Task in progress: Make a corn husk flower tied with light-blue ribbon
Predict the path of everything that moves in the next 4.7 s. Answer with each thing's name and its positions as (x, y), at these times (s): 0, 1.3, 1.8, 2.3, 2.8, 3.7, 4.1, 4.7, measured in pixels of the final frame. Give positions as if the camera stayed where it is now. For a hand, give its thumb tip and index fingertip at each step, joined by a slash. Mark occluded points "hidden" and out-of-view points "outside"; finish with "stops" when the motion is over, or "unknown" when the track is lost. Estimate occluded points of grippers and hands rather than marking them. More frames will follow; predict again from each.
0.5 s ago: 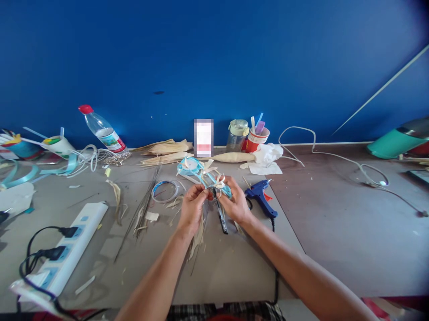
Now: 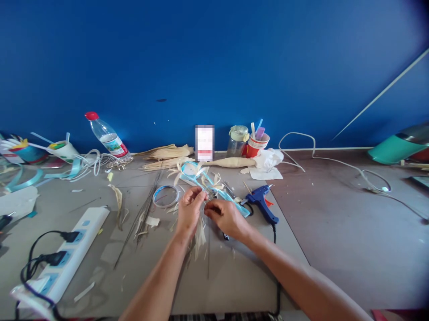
corn husk flower sprig on wire stem: (208, 186) (317, 169) (313, 169) (271, 170) (226, 181) (215, 182) stops
light-blue ribbon: (201, 177) (228, 183) (226, 184) (214, 183) (209, 181) stops
left hand: (204, 192)/(203, 192) (199, 194)/(200, 191) (200, 194)/(200, 190) (200, 195)/(204, 193) (201, 194)/(204, 191) (204, 195)/(203, 190) (201, 195)/(205, 192) (214, 197)/(212, 193)
right hand: (207, 210)/(205, 212) (257, 174)/(254, 177) (254, 176)/(252, 178) (229, 196)/(231, 202) (214, 207)/(221, 213) (213, 212)/(222, 217) stops

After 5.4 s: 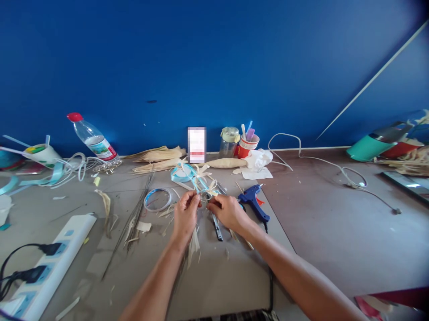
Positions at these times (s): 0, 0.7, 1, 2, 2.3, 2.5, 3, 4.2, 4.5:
left hand: (199, 195)/(200, 195) (202, 197)/(204, 198) (200, 196)/(201, 198) (193, 193)/(194, 195) (195, 194)/(195, 195) (199, 195)/(199, 196) (206, 199)/(207, 200) (208, 201)/(210, 202) (205, 199)/(207, 198)
right hand: (210, 205)/(210, 210) (211, 196)/(210, 200) (210, 196)/(205, 202) (220, 190)/(219, 200) (216, 193)/(215, 184) (212, 196)/(209, 186) (212, 195)/(211, 192) (211, 194)/(210, 197) (208, 200)/(209, 198)

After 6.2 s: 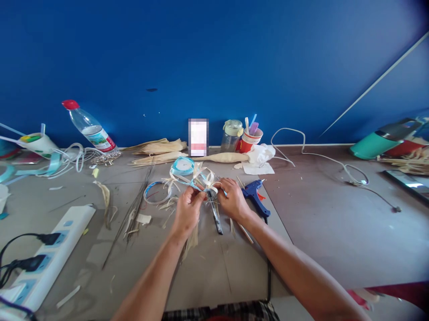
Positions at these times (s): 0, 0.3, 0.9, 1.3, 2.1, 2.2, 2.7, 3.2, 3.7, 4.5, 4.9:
corn husk flower sprig on wire stem: (200, 182) (200, 183) (187, 179) (185, 178) (189, 177) (189, 179) (183, 181) stops
light-blue ribbon: (193, 182) (196, 183) (215, 175) (233, 153) (234, 145) (225, 154) (211, 162) (211, 163) stops
left hand: (206, 191)/(205, 191) (206, 193)/(206, 192) (198, 189)/(195, 189) (195, 186)/(192, 186) (198, 187)/(196, 186) (198, 187)/(196, 185) (196, 186)/(194, 185) (195, 188)/(195, 187) stops
right hand: (222, 192)/(212, 192) (225, 186)/(218, 188) (233, 173)/(225, 171) (261, 134)/(259, 137) (249, 133)/(248, 124) (249, 147)/(246, 139) (201, 184)/(198, 185) (200, 186)/(200, 188) (201, 184)/(202, 188) (206, 189)/(202, 190) (206, 200)/(205, 194)

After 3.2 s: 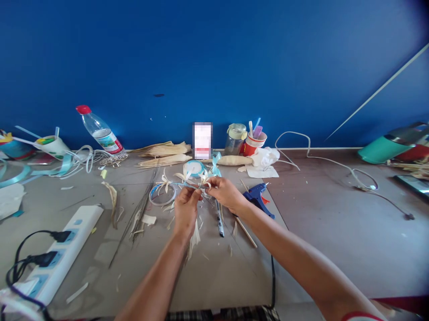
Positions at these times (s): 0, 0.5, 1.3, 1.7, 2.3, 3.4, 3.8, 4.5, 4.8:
corn husk flower sprig on wire stem: (188, 182) (189, 182) (190, 183) (189, 185) (186, 187) (184, 187) (185, 188) (197, 191) (198, 197)
light-blue ribbon: (215, 166) (215, 166) (215, 167) (214, 169) (213, 171) (216, 178) (219, 176) (207, 178) (210, 181)
left hand: (200, 190)/(200, 189) (200, 190)/(201, 190) (199, 190)/(200, 190) (201, 191)/(201, 191) (201, 193)/(201, 192) (197, 192)/(197, 192) (196, 194)/(197, 198) (206, 197)/(207, 200) (209, 199)/(211, 199)
right hand: (204, 188)/(205, 190) (205, 186)/(206, 190) (211, 192)/(206, 192) (211, 202)/(210, 196) (207, 199)/(213, 205) (221, 214)/(214, 200) (229, 208)/(224, 207) (203, 167)/(210, 172) (205, 171)/(213, 175)

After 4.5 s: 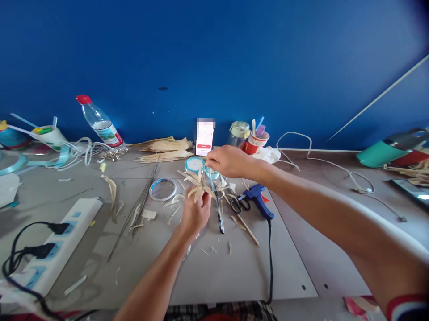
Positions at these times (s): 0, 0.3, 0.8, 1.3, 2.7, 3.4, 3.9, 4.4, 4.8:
corn husk flower sprig on wire stem: (199, 187) (201, 193) (200, 193) (193, 187) (200, 181) (205, 179) (206, 178) stops
light-blue ribbon: (210, 175) (213, 177) (215, 162) (213, 167) stops
left hand: (208, 194)/(209, 197) (212, 195)/(214, 195) (210, 193)/(212, 194) (205, 188)/(204, 189) (209, 190)/(209, 190) (211, 192)/(208, 192) (212, 193)/(212, 190) (212, 193)/(208, 189) (211, 192)/(207, 191)
right hand: (207, 163)/(213, 168) (208, 167)/(216, 171) (209, 185)/(216, 187) (216, 172)/(211, 169) (212, 186)/(214, 189) (210, 187)/(211, 191) (211, 187)/(211, 194) (212, 192)/(212, 195) (213, 193)/(211, 194)

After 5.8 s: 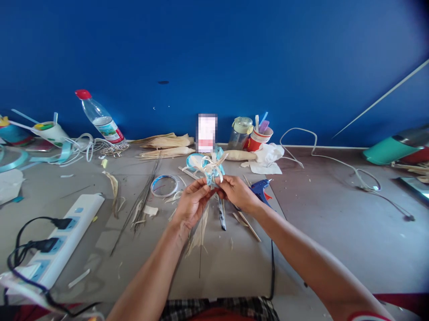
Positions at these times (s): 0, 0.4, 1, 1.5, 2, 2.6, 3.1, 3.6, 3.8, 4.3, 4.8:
light-blue ribbon: (214, 168) (214, 167) (215, 165) (217, 165) (217, 166) (219, 167) (218, 168) (216, 170) (215, 180) stops
right hand: (216, 177)/(218, 192) (214, 184)/(217, 187) (216, 180)/(217, 184) (219, 178)/(221, 179) (214, 181)/(217, 185) (220, 180)/(222, 186) (222, 186)/(223, 191) (218, 194)/(222, 195) (220, 189)/(222, 191) (219, 178)/(223, 184) (229, 198)/(221, 196)

